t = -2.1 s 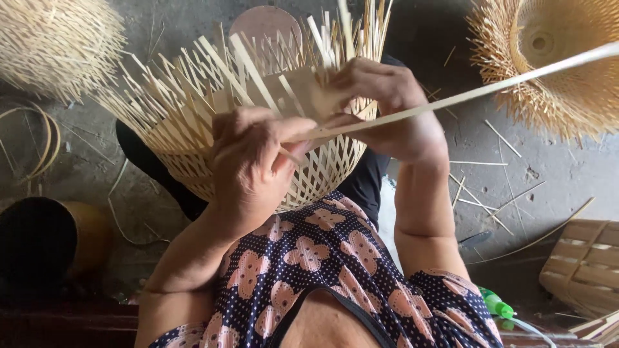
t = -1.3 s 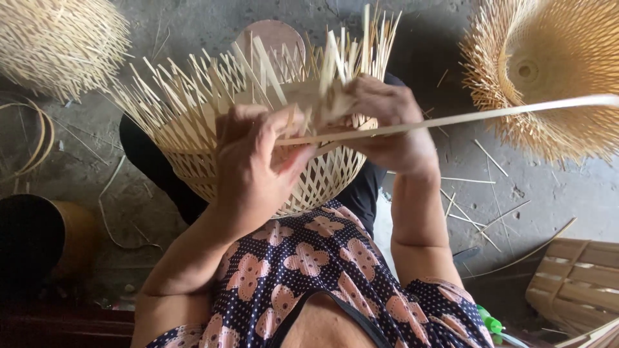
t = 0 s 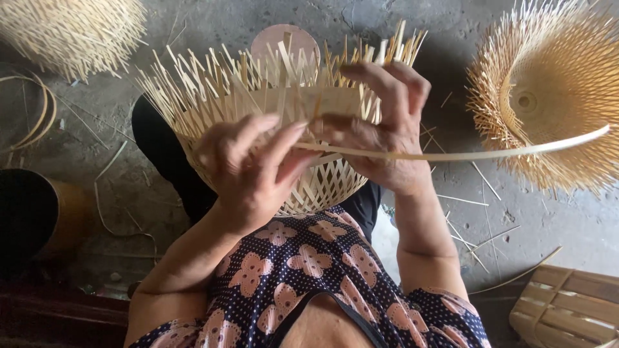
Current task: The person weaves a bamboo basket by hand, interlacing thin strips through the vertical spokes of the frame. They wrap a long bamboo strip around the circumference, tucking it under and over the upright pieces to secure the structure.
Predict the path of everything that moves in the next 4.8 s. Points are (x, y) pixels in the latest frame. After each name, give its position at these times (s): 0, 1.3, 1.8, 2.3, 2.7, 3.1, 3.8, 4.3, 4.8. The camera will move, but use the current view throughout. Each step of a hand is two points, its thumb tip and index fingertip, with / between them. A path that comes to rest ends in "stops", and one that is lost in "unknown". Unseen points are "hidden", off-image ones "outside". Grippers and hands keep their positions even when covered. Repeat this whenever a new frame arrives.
unfinished open-weave bamboo basket: (290, 116) (276, 121) (276, 119) (282, 120) (279, 119) (279, 125) (279, 119) (288, 121) (290, 119)
long thin bamboo strip: (459, 157) (458, 173) (463, 160) (452, 170) (455, 179) (421, 110) (484, 89) (402, 92) (413, 69)
left hand: (320, 156)/(296, 130) (303, 152)/(288, 145) (305, 154)/(291, 144) (307, 156)/(294, 147) (309, 154)/(289, 151) (299, 148)/(286, 143) (300, 150)/(288, 141) (297, 149)/(287, 138) (296, 148)/(282, 138)
right hand: (313, 130)/(318, 122) (305, 142)/(317, 122) (306, 138)/(323, 107) (303, 146)/(311, 108) (318, 148)/(322, 132) (305, 150)/(338, 144) (385, 133)/(399, 89) (376, 111)/(382, 108) (355, 87)/(372, 85)

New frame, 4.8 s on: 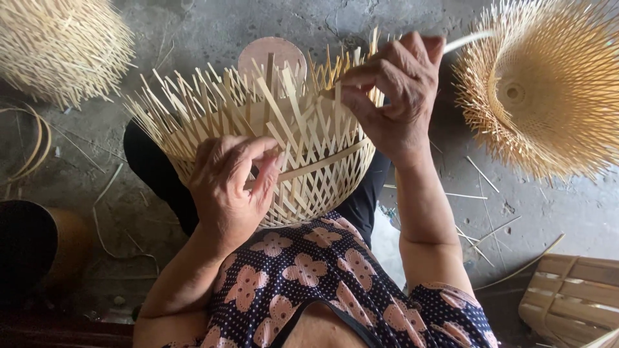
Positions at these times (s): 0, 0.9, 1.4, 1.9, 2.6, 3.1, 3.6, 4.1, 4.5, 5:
unfinished open-weave bamboo basket: (271, 128) (268, 131) (265, 130) (281, 135) (296, 137) (303, 134) (273, 138) (273, 136) (275, 139) (278, 145)
long thin bamboo strip: (387, 70) (423, 72) (432, 66) (349, 135) (345, 140) (341, 141) (350, 143) (344, 148) (347, 147) (349, 153)
left hand: (280, 155)/(265, 146) (280, 158)/(267, 146) (285, 161)/(267, 146) (277, 145)/(265, 151) (297, 141)/(276, 142) (313, 134)/(283, 146) (291, 182)/(251, 155) (325, 184)/(285, 148) (318, 193)/(271, 156) (314, 192)/(271, 165)
right hand: (333, 91)/(349, 88) (332, 89)/(350, 94) (337, 100)/(361, 105) (346, 132)/(363, 130) (342, 136)/(359, 134) (343, 138)/(360, 138) (353, 142)/(369, 140) (351, 144)/(369, 142) (351, 142)/(368, 141) (354, 146)/(375, 144)

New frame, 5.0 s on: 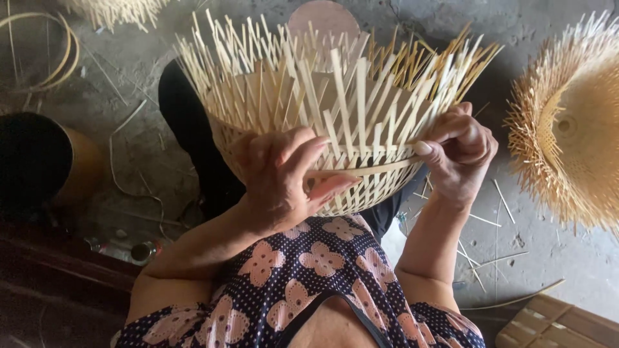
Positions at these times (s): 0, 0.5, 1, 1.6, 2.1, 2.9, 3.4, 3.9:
unfinished open-weave bamboo basket: (329, 121) (327, 119) (332, 118) (331, 120) (342, 124) (348, 116) (353, 116) (342, 100)
left hand: (354, 180)/(320, 141) (301, 129)/(288, 123) (307, 135)/(295, 110) (312, 124)/(293, 91) (339, 122)/(327, 80) (357, 123)/(320, 60) (349, 121)/(342, 80) (358, 135)/(359, 128)

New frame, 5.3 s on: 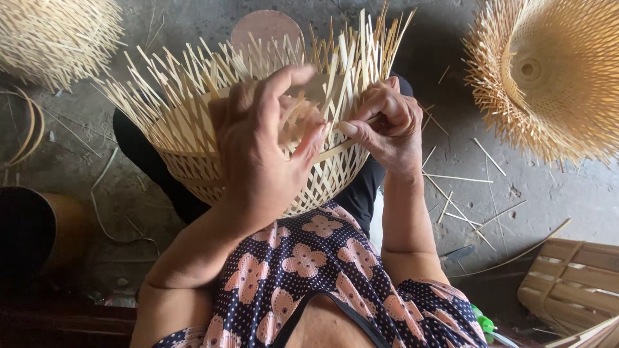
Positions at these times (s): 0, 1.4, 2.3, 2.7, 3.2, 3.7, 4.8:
unfinished open-weave bamboo basket: (285, 111) (269, 134) (276, 118) (286, 119) (275, 115) (274, 116) (263, 106)
long thin bamboo strip: (334, 129) (400, 134) (448, 130) (445, 140) (439, 170) (438, 171) (454, 133)
left hand: (322, 118)/(298, 78) (128, 149)/(163, 118) (283, 143)/(278, 128) (285, 128)/(263, 100) (281, 140)/(267, 131) (280, 140)/(270, 135) (319, 134)/(306, 127)
right hand: (339, 128)/(363, 125) (414, 116)/(404, 79) (322, 123)/(331, 80) (301, 129)/(314, 80) (306, 133)/(313, 100) (290, 137)/(299, 116) (356, 135)/(357, 102)

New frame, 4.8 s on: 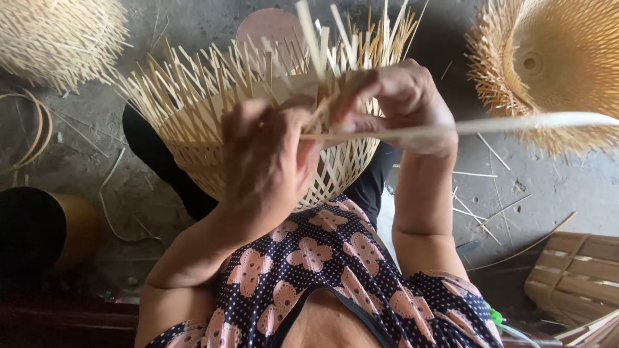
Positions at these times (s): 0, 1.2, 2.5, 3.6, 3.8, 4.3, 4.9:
unfinished open-weave bamboo basket: (266, 102) (270, 96) (310, 113) (270, 117) (272, 118) (266, 118) (270, 115)
long thin bamboo strip: (459, 128) (471, 117) (465, 118) (448, 141) (446, 141) (444, 155) (453, 142)
left hand: (323, 130)/(309, 122) (331, 123)/(322, 113) (320, 117)/(318, 72) (288, 157)/(273, 138) (289, 159)/(271, 134) (290, 157)/(278, 137) (293, 151)/(281, 134)
right hand: (358, 129)/(358, 95) (374, 104)/(378, 89) (353, 105)/(360, 97) (322, 136)/(332, 125) (312, 130)/(327, 122) (294, 129)/(307, 116) (318, 120)/(322, 105)

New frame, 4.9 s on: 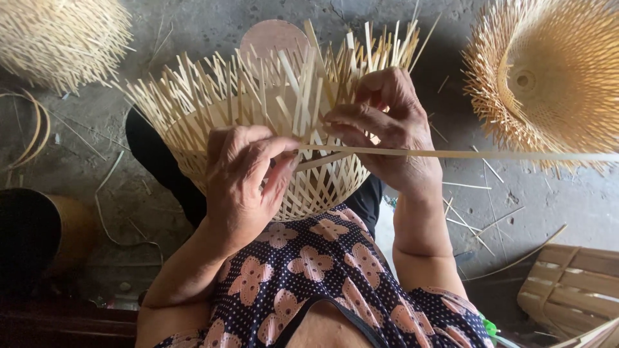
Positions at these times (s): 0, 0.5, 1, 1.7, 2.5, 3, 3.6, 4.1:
unfinished open-weave bamboo basket: (279, 121) (273, 122) (272, 123) (270, 122) (271, 121) (289, 124) (298, 123) (282, 124)
long thin bamboo strip: (455, 155) (448, 166) (444, 199) (435, 237) (443, 117) (448, 81) (416, 90) (337, 123)
left hand: (298, 157)/(289, 141) (300, 155)/(289, 145) (298, 152)/(289, 145) (305, 157)/(288, 149) (294, 153)/(290, 144) (296, 129)/(280, 132) (328, 123)/(301, 126) (283, 147)/(237, 122)
right hand: (326, 128)/(331, 114) (323, 143)/(328, 129) (311, 140)/(323, 125) (299, 146)/(314, 126) (322, 174)/(326, 143) (332, 117)/(355, 110) (337, 126)/(355, 123) (338, 127)/(352, 127)

